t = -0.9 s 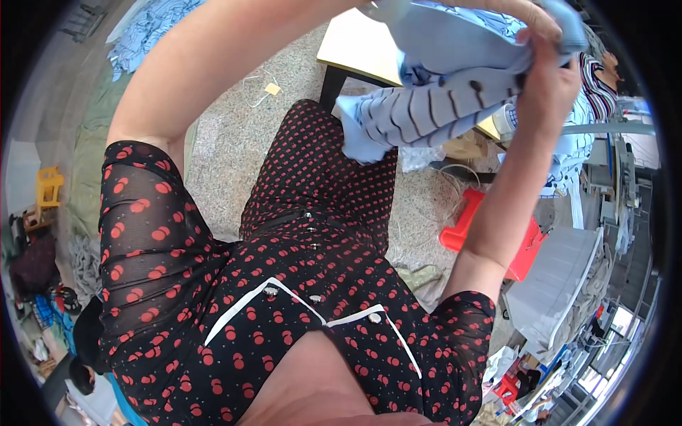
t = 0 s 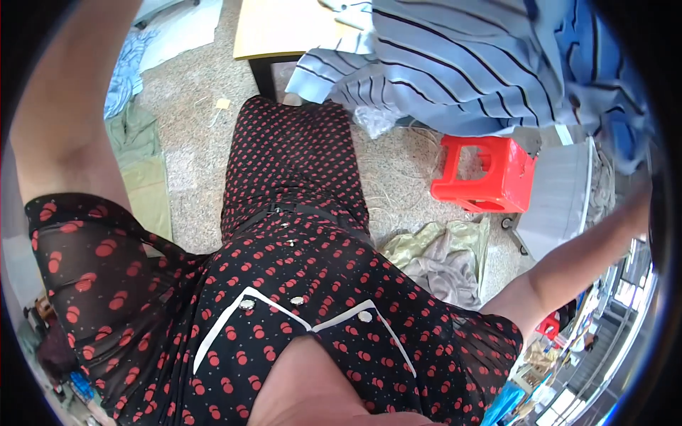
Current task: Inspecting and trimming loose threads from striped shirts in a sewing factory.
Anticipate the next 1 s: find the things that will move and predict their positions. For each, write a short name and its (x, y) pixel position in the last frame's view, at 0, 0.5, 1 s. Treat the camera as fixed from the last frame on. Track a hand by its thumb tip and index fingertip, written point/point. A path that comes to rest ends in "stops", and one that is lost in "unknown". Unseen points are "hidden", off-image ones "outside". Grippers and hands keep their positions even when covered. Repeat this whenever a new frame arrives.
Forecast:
light blue striped shirt: (474, 64) (476, 119) (345, 153)
left hand: outside (452, 48)/(440, 33) (240, 153)/(249, 136)

